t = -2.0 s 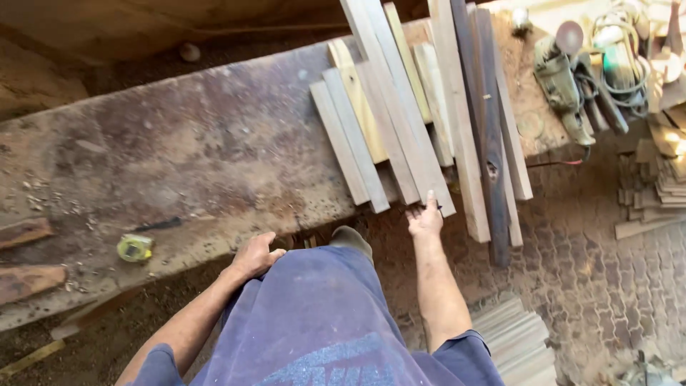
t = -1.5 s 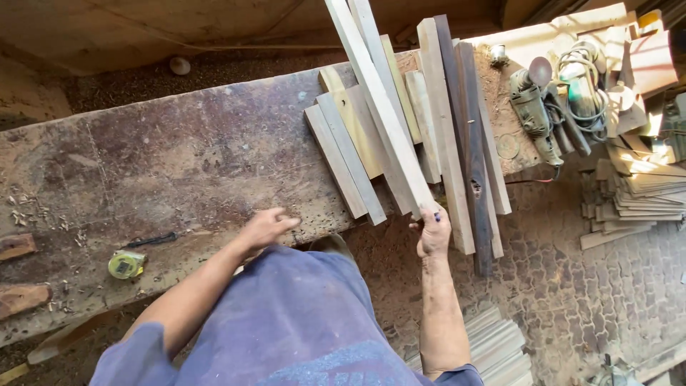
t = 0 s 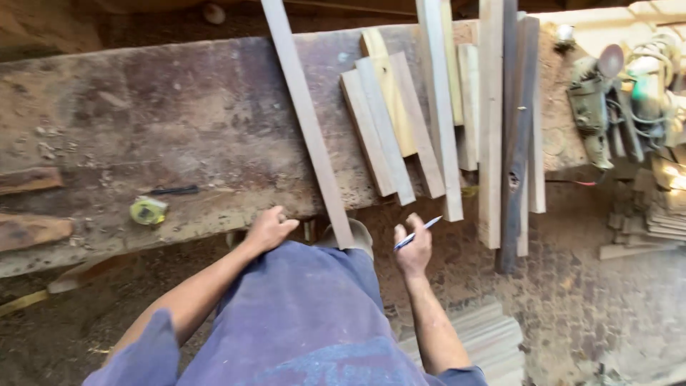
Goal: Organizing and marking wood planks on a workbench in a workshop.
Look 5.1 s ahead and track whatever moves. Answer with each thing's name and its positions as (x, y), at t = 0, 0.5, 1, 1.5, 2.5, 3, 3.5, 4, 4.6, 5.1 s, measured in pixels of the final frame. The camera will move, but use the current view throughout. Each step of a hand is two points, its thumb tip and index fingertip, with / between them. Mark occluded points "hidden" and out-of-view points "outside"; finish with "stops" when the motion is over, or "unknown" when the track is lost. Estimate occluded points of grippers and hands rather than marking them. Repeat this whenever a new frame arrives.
blue ballpoint pen: (417, 233) (461, 196) (444, 240) (366, 243) (399, 309) (434, 378) outside (430, 207) (432, 161) (362, 224)
long pinkish wood plank: (304, 116) (304, 116) (304, 116) (263, 105) (273, 135) (271, 124) stops
long pale gray wood plank: (439, 96) (460, 89) (390, 130) (302, 126) (330, 126) stops
medium tan wood plank: (417, 125) (417, 125) (417, 125) (417, 125) (417, 125) (417, 125) (417, 125) (417, 125) (420, 104) (331, 172)
left hand: (298, 223)/(286, 214) (317, 239)/(304, 245) (309, 228)/(296, 230) (294, 230)/(289, 219) (294, 232)/(292, 229) (258, 247)/(260, 259) (278, 251)/(266, 258) (267, 265)/(257, 275) (267, 265)/(257, 275) (272, 254)/(259, 265)
right hand: (397, 227)/(409, 217) (441, 200)/(461, 180) (419, 236)/(430, 215) (346, 241)/(345, 227) (347, 235)/(354, 230) outside/(403, 383) outside (410, 202)/(419, 192) (415, 163)/(429, 151) (343, 223)/(354, 210)

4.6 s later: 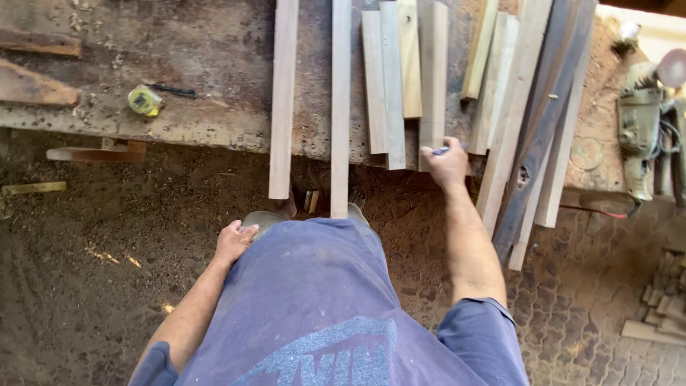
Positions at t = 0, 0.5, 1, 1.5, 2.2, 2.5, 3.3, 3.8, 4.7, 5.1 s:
blue ballpoint pen: (441, 151) (350, 199) (320, 192) (368, 216) (337, 199) (316, 191) (409, 173) (390, 97) (428, 127) (392, 144)
long pinkish wood plank: (284, 80) (284, 80) (281, 92) (251, 107) (251, 107) (251, 107) (251, 107) (251, 107) (231, 110) (228, 102)
long pale gray wood plank: (340, 91) (340, 91) (340, 91) (356, 93) (312, 99) (293, 96) (245, 122) stops
medium tan wood plank: (433, 84) (317, 131) (266, 132) (258, 133) stops
short gray wood plank: (392, 86) (392, 86) (392, 86) (392, 86) (392, 86) (392, 86) (392, 86) (369, 110) (402, 117) (407, 107)
short yellow plank with a knot: (409, 54) (409, 54) (409, 54) (409, 54) (409, 54) (409, 54) (409, 54) (409, 54) (419, 72) (421, 68)
left hand: (256, 229)/(245, 237) (258, 216)/(244, 225) (284, 205)/(271, 204) (273, 215)/(262, 218) (267, 221)/(257, 223) (263, 229)/(255, 235) (255, 231)/(248, 235) (260, 236)/(257, 240) (265, 195)/(260, 202) (255, 193)/(254, 201)
right hand: (422, 150)/(440, 140) (330, 194)/(345, 185) (298, 192)/(313, 180) (337, 211)/(361, 201) (309, 214)/(330, 179) (298, 207)/(299, 176) (376, 167)/(402, 149) (363, 102)/(376, 76) (404, 130)/(420, 110) (368, 149)/(378, 125)

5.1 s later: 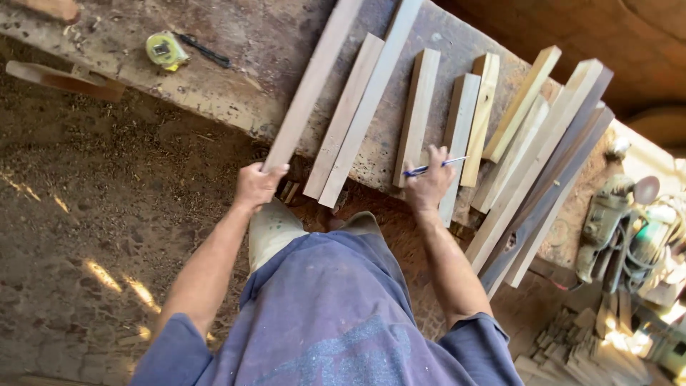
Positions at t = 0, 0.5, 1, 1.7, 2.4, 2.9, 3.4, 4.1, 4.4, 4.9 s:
blue ballpoint pen: (434, 166) (461, 206) (349, 195) (391, 198) (379, 195) (382, 190) (387, 193) (373, 184) (366, 182) (368, 188)
long pinkish wood plank: (316, 70) (276, 86) (286, 85) stops
long pale gray wood plank: (374, 91) (374, 91) (383, 108) (407, 106) (390, 105) (395, 79) (390, 76) (384, 89) (378, 82) (385, 83)
medium tan wood plank: (344, 116) (344, 116) (350, 112) (348, 109) (359, 114) (371, 104) (361, 105) (357, 102) stops
left hand: (286, 169)/(276, 176) (250, 167)/(232, 170) (328, 188)/(316, 186) (326, 189)/(302, 177) (345, 193)/(329, 188) (366, 197)/(347, 188) (371, 198)/(349, 190) (342, 181)/(328, 173) (341, 183)/(331, 177) (332, 179)/(328, 170)
right hand: (406, 163)/(429, 145) (436, 195)/(460, 186) (336, 191)/(344, 183) (389, 181)/(365, 187) (363, 183)/(358, 175) (372, 174)/(356, 172) (378, 177)/(361, 176) (364, 171)/(360, 170) (354, 167)/(356, 164) (358, 176)/(360, 170)

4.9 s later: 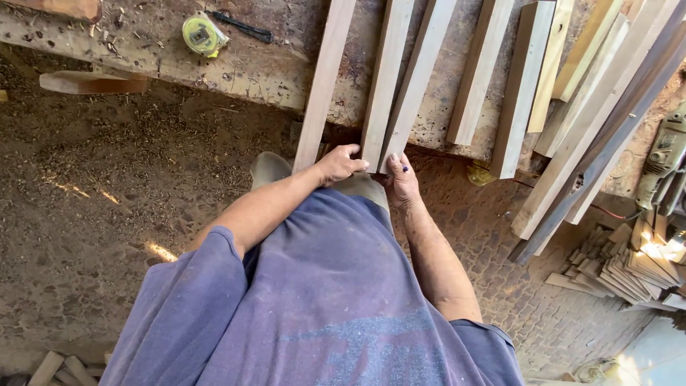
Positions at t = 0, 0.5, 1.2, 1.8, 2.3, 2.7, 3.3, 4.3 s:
blue ballpoint pen: (404, 168) (403, 173) (417, 178) (409, 182) (409, 185) (410, 176) (408, 180) (416, 170)
long pale gray wood plank: (424, 59) (412, 77) (424, 73) (432, 67) (428, 65) (423, 79) (423, 69) (433, 54)
medium tan wood plank: (387, 77) (369, 83) (381, 75) (425, 82) (420, 84) (430, 85) (421, 80) (406, 89)
left hand: (367, 164)/(360, 153) (333, 159)/(342, 153) (345, 163)/(335, 148) (397, 180)/(377, 149) (393, 175)/(375, 145) (401, 168)/(380, 136) (390, 174)/(371, 145) (347, 186)/(338, 179)
right hand: (393, 156)/(394, 149) (389, 160)/(385, 150) (406, 164)/(407, 152) (400, 171)/(403, 158) (399, 174)/(403, 162) (400, 167)/(403, 155) (398, 167)/(410, 159) (388, 182)/(408, 150)

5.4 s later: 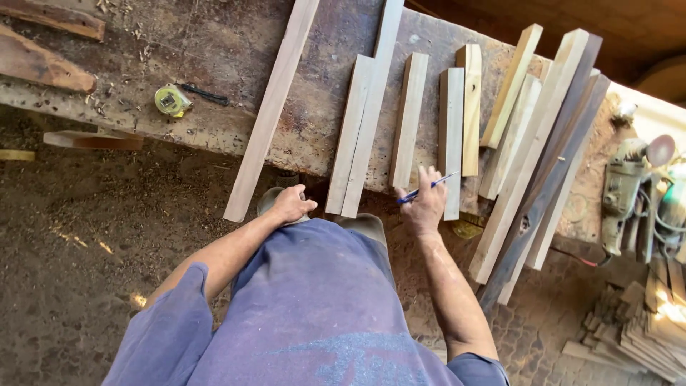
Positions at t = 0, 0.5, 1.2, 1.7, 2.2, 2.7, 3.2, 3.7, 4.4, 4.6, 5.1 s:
blue ballpoint pen: (424, 189) (398, 148) (448, 174) (394, 197) (368, 190) (382, 225) (385, 230) (388, 234) (392, 247) (401, 234) (379, 193)
long pinkish wood plank: (279, 91) (279, 91) (282, 80) (243, 60) (230, 81) stops
short beige wood plank: (408, 120) (406, 105) (439, 127) (428, 134) stops
left hand: (312, 206)/(303, 203) (295, 211)/(284, 208) (269, 149)/(247, 139) (229, 154)/(215, 149) (297, 197)/(288, 189) (290, 194)/(283, 188) (296, 204)/(291, 197) (294, 202)/(289, 196) (290, 198)/(284, 192) (294, 176)/(282, 176) (314, 143)/(300, 144)
right hand: (396, 189)/(420, 165) (371, 156)/(387, 128) (420, 174)/(449, 157) (367, 194)/(388, 178) (341, 189)/(365, 170) (371, 213)/(386, 212) (376, 259)/(384, 256) (377, 230)/(390, 231) (384, 236)/(382, 250) (394, 219)/(390, 222) (377, 180)/(374, 183)

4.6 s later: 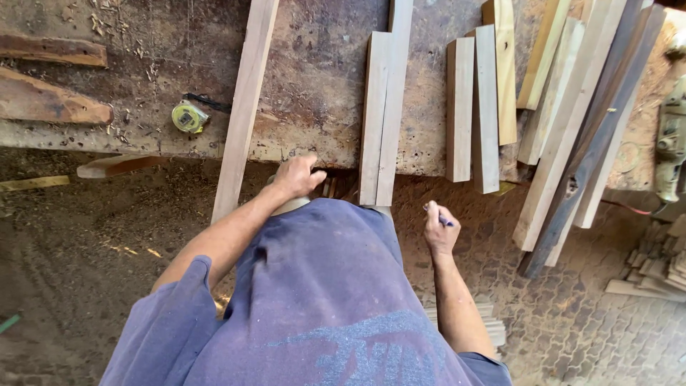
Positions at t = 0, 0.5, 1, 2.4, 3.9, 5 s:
blue ballpoint pen: (439, 218) (413, 179) (439, 135) (396, 162) (417, 129) (396, 191)
long pale gray wood plank: (394, 86) (394, 86) (394, 86) (385, 93) (405, 62) (405, 62)
medium tan wood plank: (375, 118) (375, 118) (375, 118) (361, 107) (377, 86) (342, 94)
left hand: (323, 174)/(310, 175) (338, 137)/(324, 140) (344, 151)/(326, 144) (376, 185)/(358, 167) (401, 146)/(376, 142) (336, 166)/(319, 173)
right hand: (431, 204)/(427, 206) (409, 166)/(406, 169) (425, 123)/(419, 127) (378, 171)/(388, 147) (406, 121)/(407, 112) (382, 184)/(385, 174)

